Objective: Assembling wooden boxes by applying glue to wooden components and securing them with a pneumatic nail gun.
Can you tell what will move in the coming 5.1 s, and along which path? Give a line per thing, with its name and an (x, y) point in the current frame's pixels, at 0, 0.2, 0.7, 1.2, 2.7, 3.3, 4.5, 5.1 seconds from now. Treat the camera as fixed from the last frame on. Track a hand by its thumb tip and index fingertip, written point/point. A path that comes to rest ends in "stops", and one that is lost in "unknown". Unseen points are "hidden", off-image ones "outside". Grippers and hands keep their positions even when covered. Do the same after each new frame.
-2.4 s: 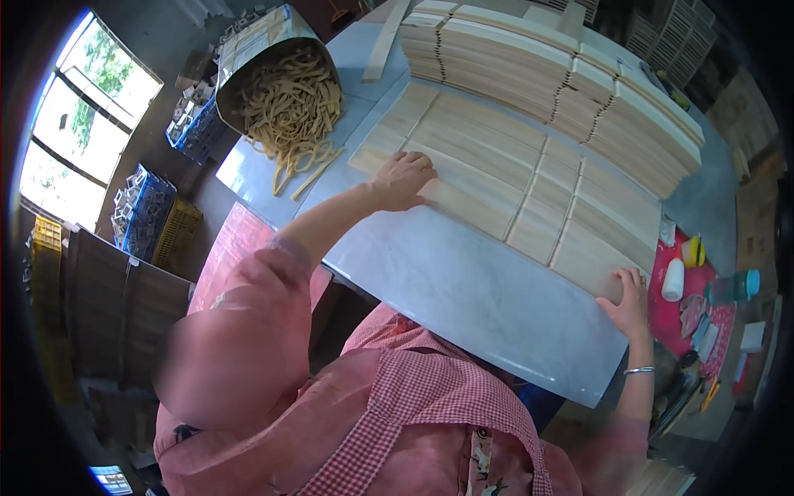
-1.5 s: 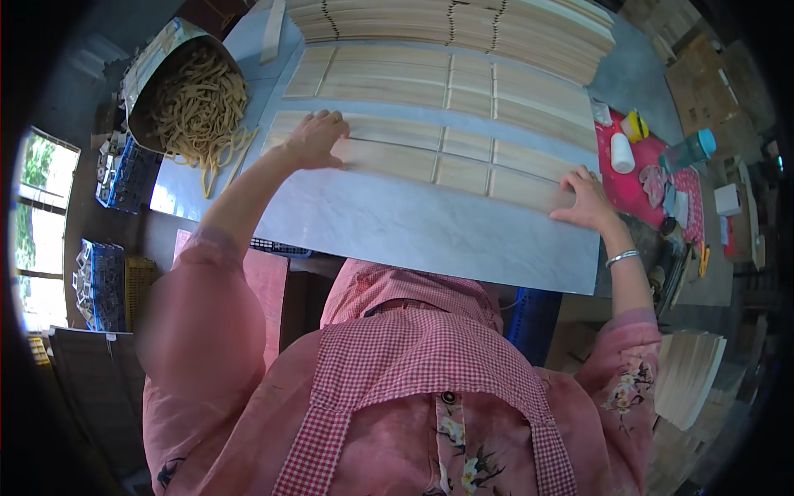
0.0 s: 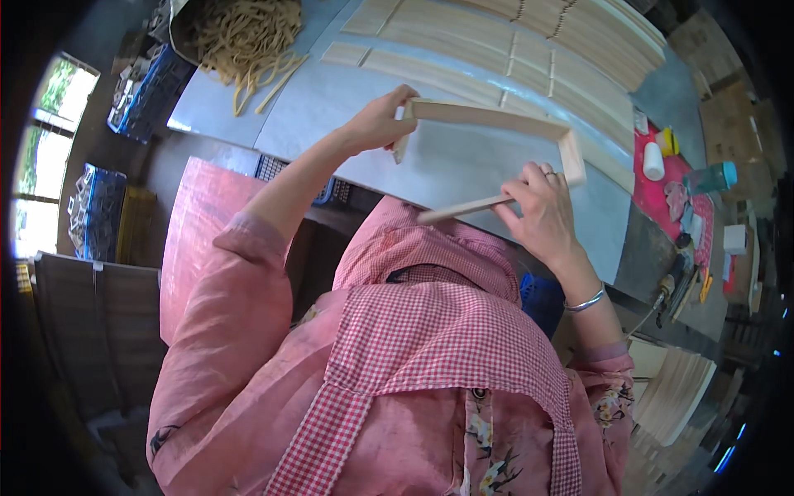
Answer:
grooved wooden strip (box side frame): (496, 139) (487, 157) (488, 166) (485, 166) (485, 154) (471, 181) (490, 177) (500, 148)
left hand: (410, 124)/(417, 105) (421, 136)/(427, 116) (429, 150)/(429, 117) (412, 184)/(426, 120) (419, 185)/(427, 124) (398, 192)/(409, 127) (407, 193)/(422, 130) (429, 177)/(426, 125)
right hand: (507, 194)/(510, 187) (482, 199)/(493, 195) (482, 198)/(496, 193) (471, 199)/(473, 176) (451, 177)/(424, 160) (541, 146)/(543, 119) (612, 185)/(615, 195) (664, 270)/(678, 270)

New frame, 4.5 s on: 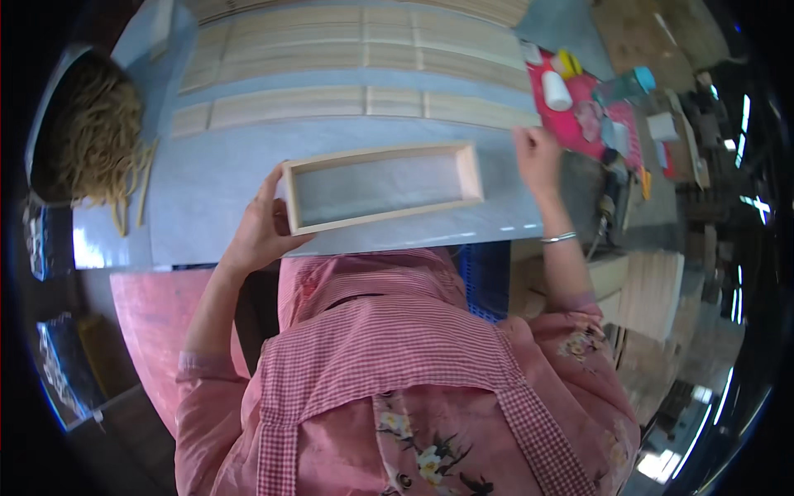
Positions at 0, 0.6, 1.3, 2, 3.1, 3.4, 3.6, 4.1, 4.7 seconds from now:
grooved wooden strip (box side frame): (382, 186) (382, 157) (390, 155) (422, 162) (428, 158) (427, 157) (420, 146) stops
yellow pneumatic nail gun: (612, 184) (611, 166) (617, 171) (577, 249) (458, 256) stops
left hand: (307, 240)/(294, 168) (319, 222)/(295, 163) (334, 222)/(309, 161) (370, 228)/(342, 182) (382, 227)/(360, 192) (379, 225)/(356, 189) (379, 216)/(362, 185) (377, 201)/(360, 179) (379, 197)/(360, 181)
right hand: (518, 136)/(524, 144) (599, 186)/(614, 181) (607, 190)/(618, 190) (559, 263)/(570, 246) (443, 293)/(456, 263) (440, 293)/(455, 261) (444, 295)/(464, 256) (444, 296)/(462, 264) (444, 296)/(463, 265)

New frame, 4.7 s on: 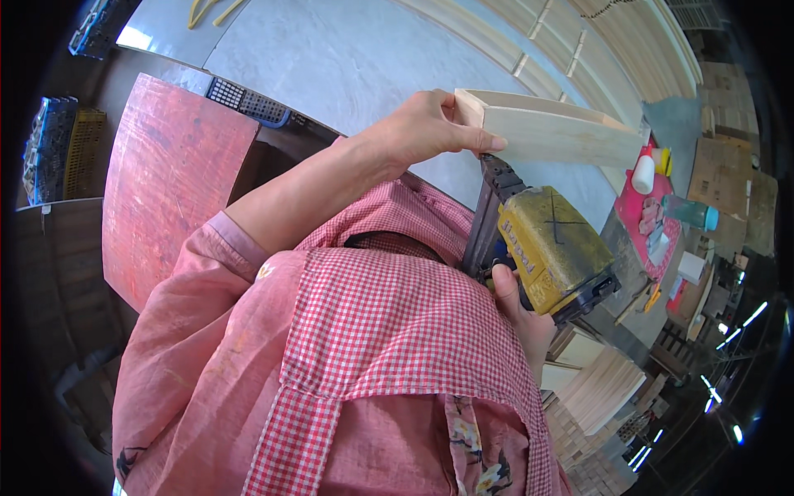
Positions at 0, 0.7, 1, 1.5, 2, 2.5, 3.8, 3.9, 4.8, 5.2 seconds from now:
grooved wooden strip (box side frame): (548, 129) (508, 113) (495, 110) (493, 112) (493, 112) (527, 106) (487, 127) (487, 126) (488, 114) (488, 114)
yellow pneumatic nail gun: (543, 246) (624, 277) (635, 265) (619, 262) (627, 259) (626, 267) stops
white glue bottle with red nozzle: (644, 172) (644, 172) (644, 172) (644, 172) (644, 172) (644, 172) (644, 172) (644, 172) (647, 177) (595, 166)
left hand: (502, 147)/(476, 123) (427, 118)/(433, 57) (396, 96)/(399, 63) (378, 87)/(381, 85) (387, 88)/(386, 83) (423, 10)/(449, 39) (410, 77)/(416, 54) (403, 77)/(409, 53) (457, 168)/(481, 149) (477, 180)/(502, 163)
right hand: (492, 274)/(516, 256) (611, 286)/(609, 286) (618, 282)/(634, 278) (606, 276)/(624, 276) (625, 257)/(632, 260) (604, 181)/(585, 169) (580, 151)/(565, 163) (574, 146)/(561, 159) (640, 172)/(650, 189) (604, 179)/(622, 168)

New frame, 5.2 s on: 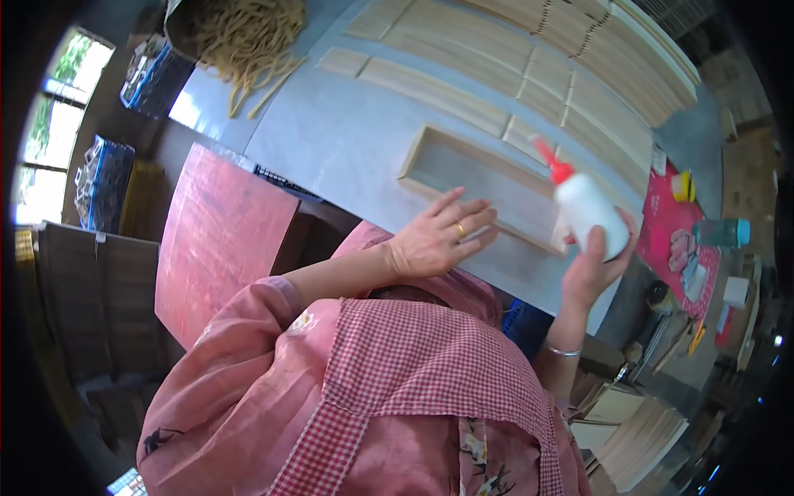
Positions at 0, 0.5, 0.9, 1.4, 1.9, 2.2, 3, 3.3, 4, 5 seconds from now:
white glue bottle with red nozzle: (588, 213) (481, 206) (481, 190) (485, 163) (523, 183) (554, 208) (609, 258) (609, 270) (560, 288) (511, 263)
left hand: (473, 247)/(494, 227) (465, 260)/(480, 247) (466, 256)/(479, 246) (465, 258)/(477, 246) (465, 256)/(473, 246) (463, 257)/(468, 250) (458, 255)/(466, 247) (458, 256)/(466, 249) (462, 264)/(474, 250) (464, 267)/(469, 245)
right hand: (594, 225)/(619, 209) (477, 224)/(510, 183) (475, 206)/(507, 169) (477, 174)/(511, 144) (512, 193)/(550, 167) (544, 215)/(583, 197) (601, 264)/(635, 257) (600, 274)/(636, 268) (553, 300)/(593, 286) (502, 273)/(547, 252)

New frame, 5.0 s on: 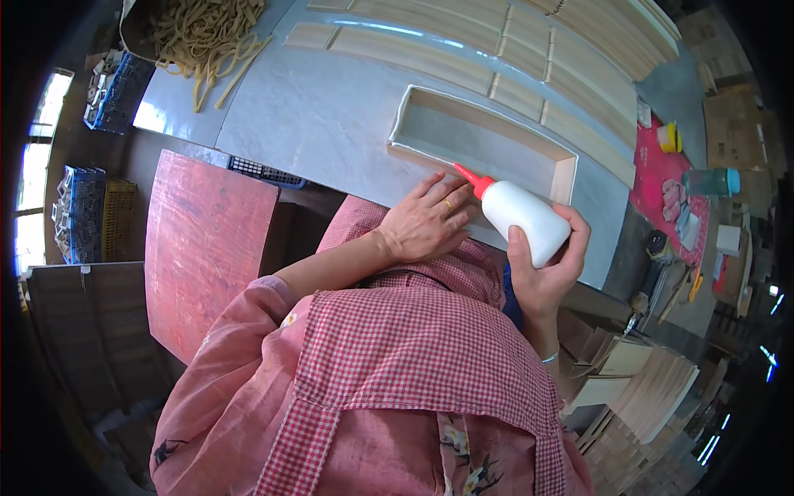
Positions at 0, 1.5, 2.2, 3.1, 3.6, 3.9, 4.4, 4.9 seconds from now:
white glue bottle with red nozzle: (522, 221) (652, 215) (650, 158) stops
flat rectangular wooden panel: hidden hidden hidden (609, 390) (633, 388) (640, 372) (673, 240) (478, 136)
left hand: (465, 232)/(468, 208) (446, 232)/(457, 206) (417, 214)/(429, 194) (430, 210)/(441, 196) (419, 213)/(432, 199) (419, 212)/(431, 198) (381, 194)/(383, 189) (389, 155)/(384, 137)
right hand: (511, 232)/(555, 206) (643, 222)/(657, 230) (662, 202)/(663, 206) (598, 377)/(586, 392) (610, 377)/(607, 399) (621, 359)/(615, 381) (635, 295)/(673, 281) (544, 189)/(538, 116)

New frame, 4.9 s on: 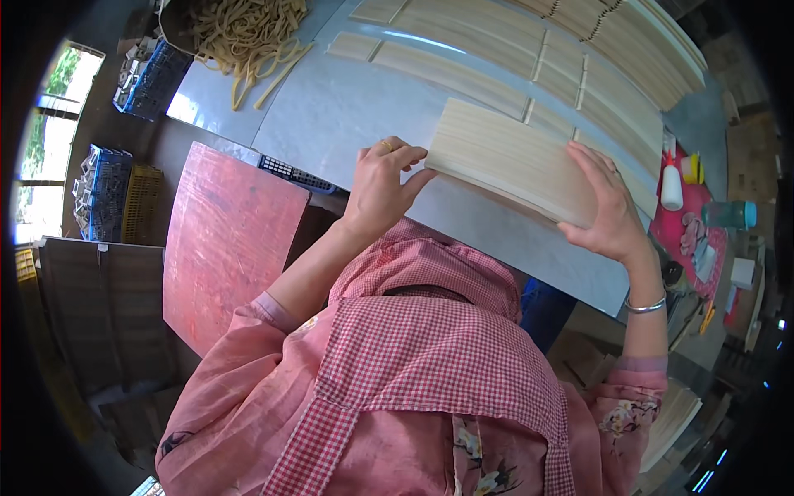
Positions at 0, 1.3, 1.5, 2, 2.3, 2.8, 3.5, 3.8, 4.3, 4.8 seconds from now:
flat rectangular wooden panel: (511, 161) (513, 171) (525, 172) (518, 171) (544, 180) (522, 168) (523, 169) (522, 173) (527, 177) (518, 176)
left hand: (424, 173)/(420, 154) (409, 167)/(407, 158) (405, 165)/(403, 157) (395, 166)/(390, 156) (506, 206)/(502, 174) (549, 230)/(554, 202) (548, 226)/(553, 205) (547, 226)/(549, 203) (555, 228)/(553, 205) (554, 228)/(553, 205)
right hand: (569, 217)/(569, 146) (599, 246)/(602, 241) (582, 246)/(585, 244) (578, 243)/(579, 238) (588, 239)/(590, 240) (582, 191)/(590, 192) (580, 195)/(590, 192) (586, 225)/(593, 218) (577, 244)/(581, 249) (613, 257)/(626, 244)

